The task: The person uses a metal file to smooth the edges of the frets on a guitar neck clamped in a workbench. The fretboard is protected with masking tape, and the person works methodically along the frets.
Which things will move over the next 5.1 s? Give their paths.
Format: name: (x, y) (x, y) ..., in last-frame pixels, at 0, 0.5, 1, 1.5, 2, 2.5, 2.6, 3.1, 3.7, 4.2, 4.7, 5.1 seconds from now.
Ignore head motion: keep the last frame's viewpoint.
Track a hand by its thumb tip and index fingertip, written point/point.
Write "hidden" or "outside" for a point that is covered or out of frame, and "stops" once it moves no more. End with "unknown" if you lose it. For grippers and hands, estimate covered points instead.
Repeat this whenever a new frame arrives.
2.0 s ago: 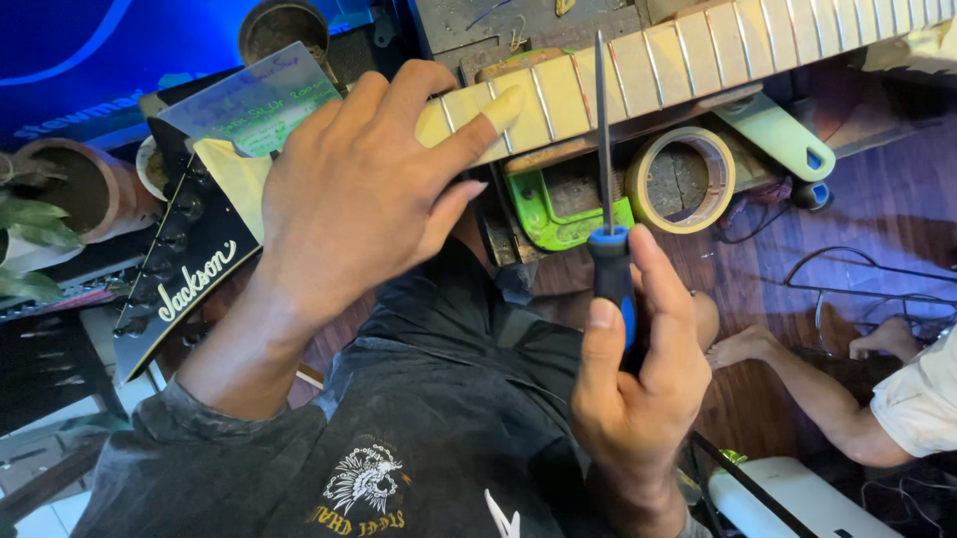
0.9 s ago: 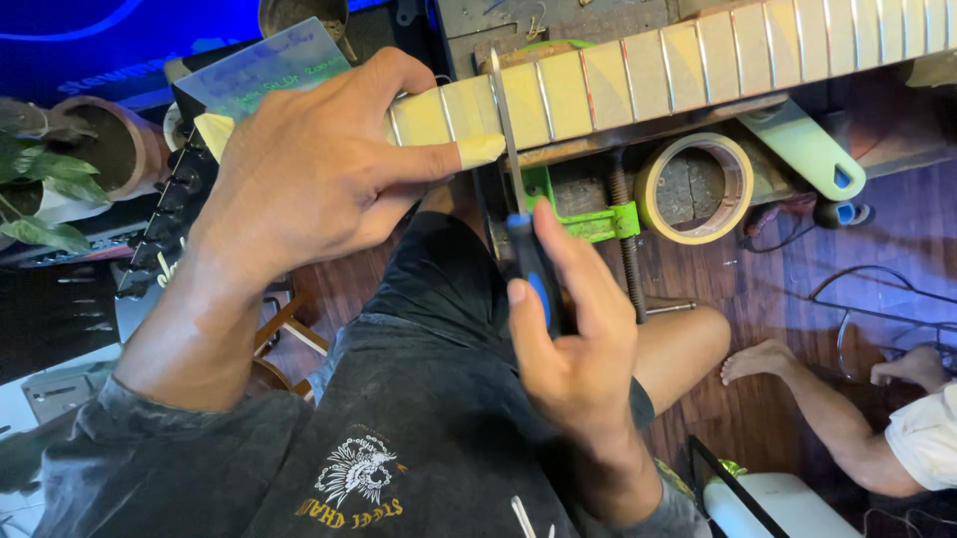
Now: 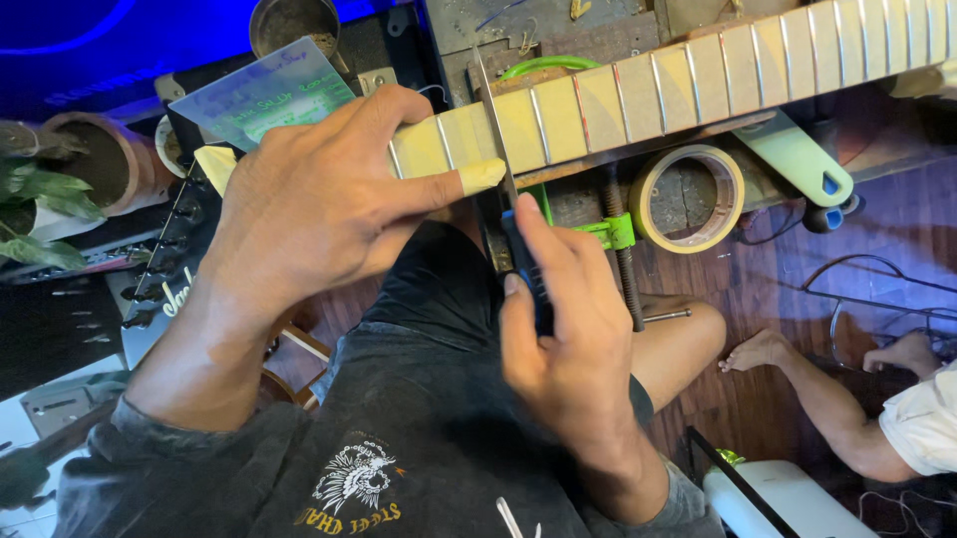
metal file with blue and black handle: (513, 215) (529, 285) (523, 261) (528, 282) (535, 301) (537, 304) (533, 283) (543, 285) (539, 307) (533, 309) (526, 238) (536, 269)
left hand: (428, 207)/(470, 181) (421, 203)/(468, 176) (426, 216)/(471, 173) (415, 215)/(461, 183) (414, 211)/(464, 184) (415, 214)/(463, 185) (421, 213)/(463, 186) (414, 210)/(460, 195) stops
right hand: (523, 287)/(530, 211) (529, 344)/(549, 283) (530, 321)/(540, 254) (530, 337)/(543, 269) (538, 354)/(552, 290) (538, 358)/(556, 294) (538, 341)/(550, 275) (546, 351)/(570, 281) (546, 363)/(564, 289) (533, 362)/(550, 299) (539, 307)/(559, 234) (542, 330)/(564, 256)

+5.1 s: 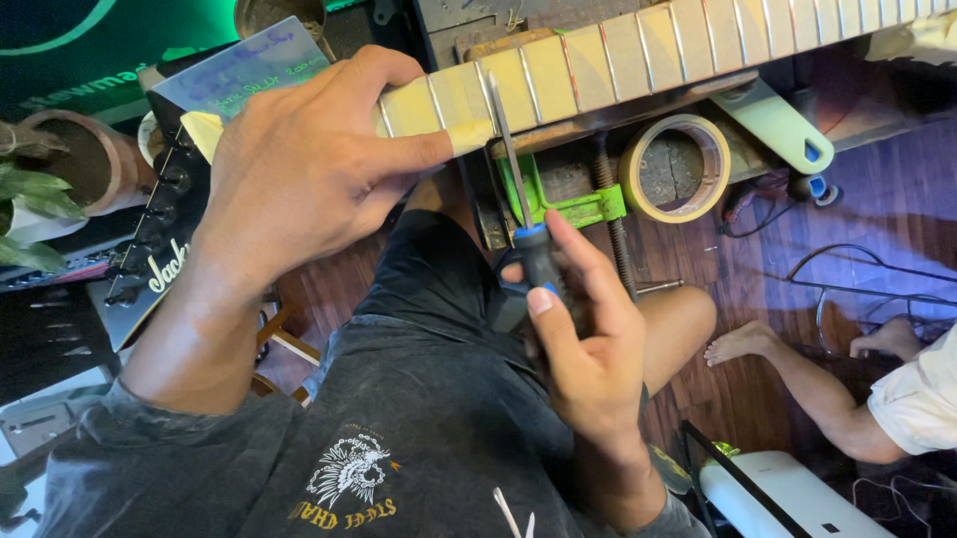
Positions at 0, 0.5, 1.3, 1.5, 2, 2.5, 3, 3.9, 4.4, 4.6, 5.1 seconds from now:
metal file with blue and black handle: (529, 232) (533, 244) (534, 266) (519, 203) (602, 179) (591, 265) (562, 236) (617, 212) (612, 211) (627, 220) (607, 226)
Jackson guitar with taped fretboard: (568, 73) (570, 74) (573, 69) (574, 72) (572, 74) (572, 72) (563, 71) (605, 69) (595, 118) stops
left hand: (428, 168)/(447, 156) (426, 165)/(444, 159) (408, 176)/(461, 131) (408, 183)/(465, 128) (432, 165)/(423, 111) (428, 168)/(411, 101) (427, 160)/(423, 98) (450, 141)/(456, 93) (444, 213)/(461, 133) (447, 204)/(468, 119) (447, 215)/(476, 98)
right hand: (538, 292)/(556, 219) (534, 297)/(553, 228) (548, 331)/(534, 270) (531, 299)/(520, 218) (556, 244)/(644, 179) (543, 283)/(575, 252) (500, 234)/(520, 221) (553, 205)/(551, 157) (560, 192)/(560, 198) (580, 194)/(572, 178) (563, 200)/(560, 174)

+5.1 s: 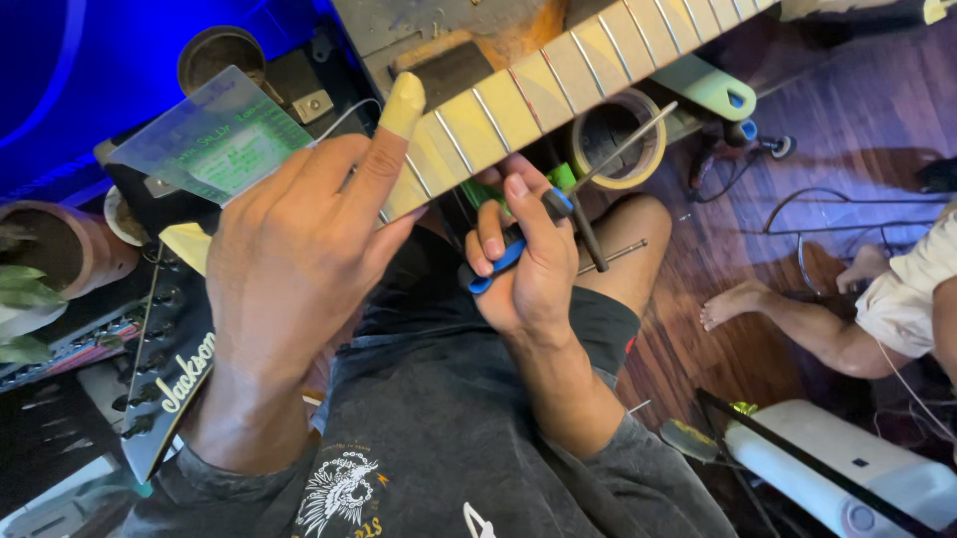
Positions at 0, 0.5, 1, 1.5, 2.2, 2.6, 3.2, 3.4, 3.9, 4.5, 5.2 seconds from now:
metal file with blue and black handle: (561, 200) (557, 203) (558, 193) (562, 188) (558, 196) (553, 196) (575, 201) (557, 194) (564, 206) (560, 205) (550, 176)
left hand: (407, 218)/(406, 100) (405, 211)/(399, 89) (400, 211)/(392, 110) (404, 208)/(398, 122) (399, 194)/(393, 151) (397, 214)/(392, 153) stops
right hand: (514, 184)/(507, 161) (512, 180)/(505, 160) (512, 173)/(511, 166) (507, 161)/(501, 160) (508, 174)/(501, 182) (507, 177)/(500, 180) (527, 176)/(517, 182) (498, 177)/(498, 187) (511, 184)/(503, 172) (506, 195)/(497, 193) (496, 166)/(500, 180)

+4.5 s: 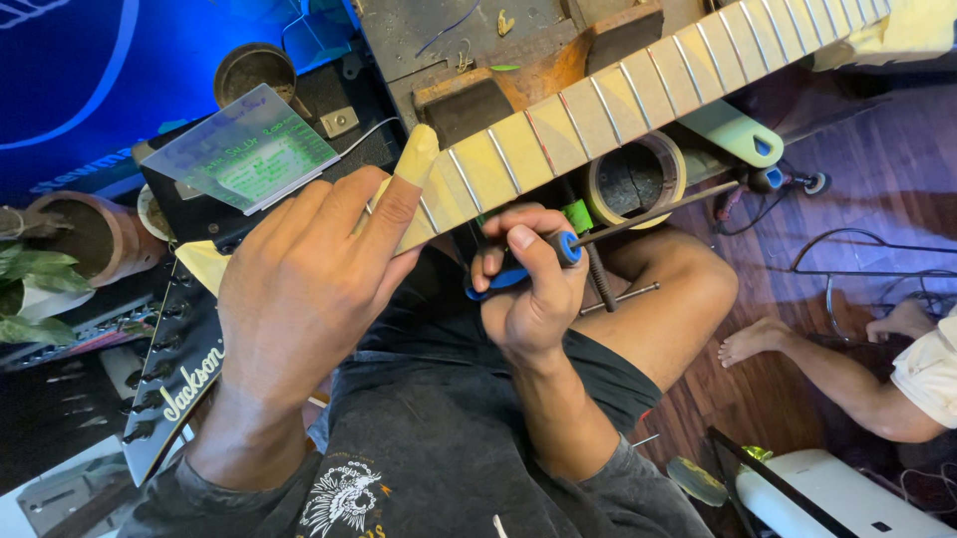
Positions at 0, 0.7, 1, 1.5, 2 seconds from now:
metal file with blue and black handle: (570, 247) (562, 216) (555, 201) (561, 222) (628, 248)
left hand: (402, 241)/(406, 186) (401, 238)/(403, 185) (400, 234)/(403, 184) (401, 240)/(406, 183) (414, 218)/(415, 169)
right hand: (516, 232)/(508, 229) (509, 202)/(512, 216) (508, 211)/(508, 222) (525, 215)/(516, 222) (538, 230)/(557, 211)

